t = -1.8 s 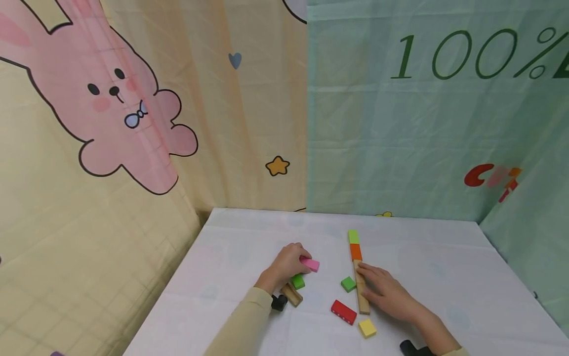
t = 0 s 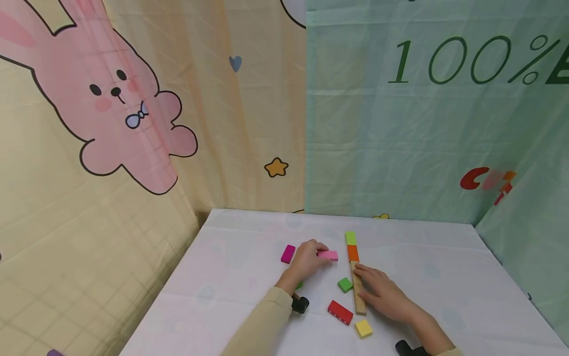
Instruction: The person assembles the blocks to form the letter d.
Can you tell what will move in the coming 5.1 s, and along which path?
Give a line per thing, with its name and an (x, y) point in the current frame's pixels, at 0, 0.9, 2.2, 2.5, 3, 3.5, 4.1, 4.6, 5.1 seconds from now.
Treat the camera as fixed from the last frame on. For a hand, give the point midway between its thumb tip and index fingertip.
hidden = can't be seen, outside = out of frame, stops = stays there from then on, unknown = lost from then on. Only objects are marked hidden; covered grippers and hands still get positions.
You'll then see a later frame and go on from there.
light pink block: (328, 255) (337, 258) stops
left hand: (329, 258) (337, 261) (340, 262) (340, 263) (336, 258) (323, 248) (301, 248) (289, 252) (287, 252)

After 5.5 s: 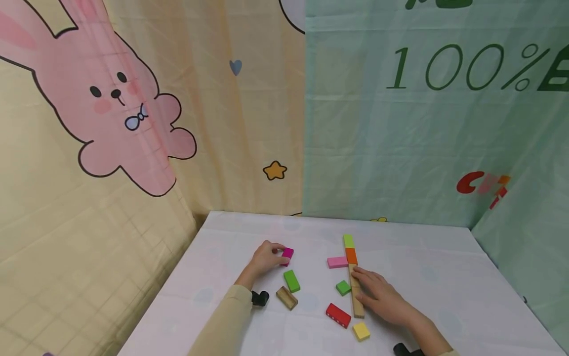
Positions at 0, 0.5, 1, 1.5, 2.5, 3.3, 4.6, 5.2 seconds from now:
magenta block: (287, 256) (287, 255) (290, 256) (289, 255) (298, 254) (307, 262) (316, 269) (320, 269)
left hand: (285, 256) (287, 256) (289, 257) (289, 254) (297, 253) (307, 259) (316, 266) (319, 267)

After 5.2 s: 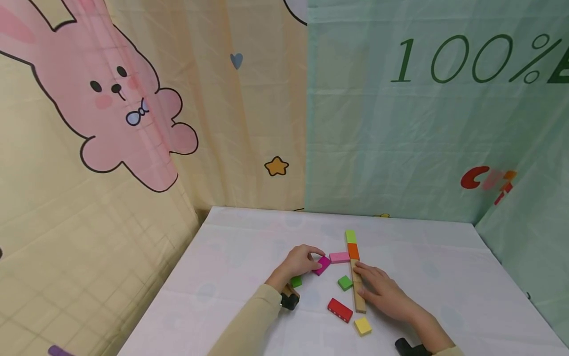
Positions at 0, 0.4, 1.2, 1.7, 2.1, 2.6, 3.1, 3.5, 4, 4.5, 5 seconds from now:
left hand: (322, 263) (322, 263) (320, 260) (315, 259) (313, 263) (307, 267) (303, 272) (300, 272) (295, 274) (297, 276) (300, 276)

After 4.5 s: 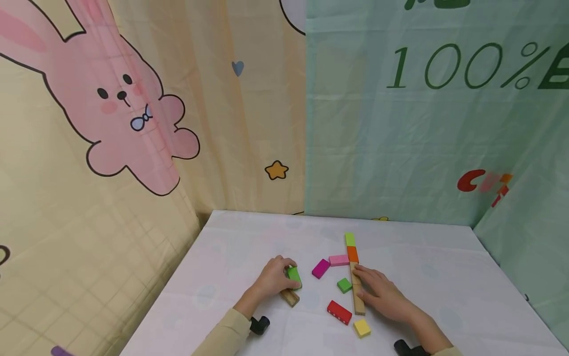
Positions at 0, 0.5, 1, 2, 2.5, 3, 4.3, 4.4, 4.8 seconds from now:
green rectangular block: (294, 276) (296, 276) (298, 276) (307, 281) (310, 285) stops
left hand: (297, 278) (300, 278) (301, 276) (308, 277) (311, 280) stops

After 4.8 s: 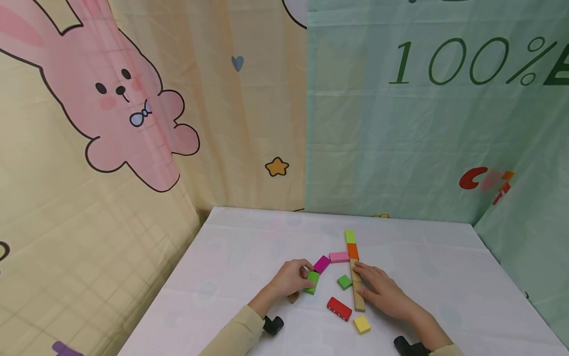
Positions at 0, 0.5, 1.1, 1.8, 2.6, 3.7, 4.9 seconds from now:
left hand: (313, 280) (312, 280) (311, 279) (298, 281) (287, 291) (287, 291) (295, 289)

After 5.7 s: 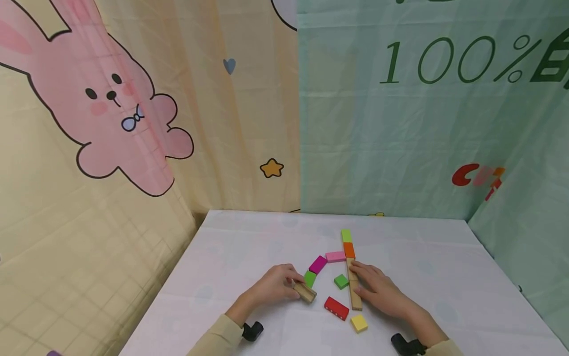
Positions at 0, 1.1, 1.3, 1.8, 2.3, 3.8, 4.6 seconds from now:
short natural wood block: (304, 292) (317, 302) (317, 301) (316, 304) hidden (316, 308) (316, 308)
left hand: (302, 292) (314, 301) stops

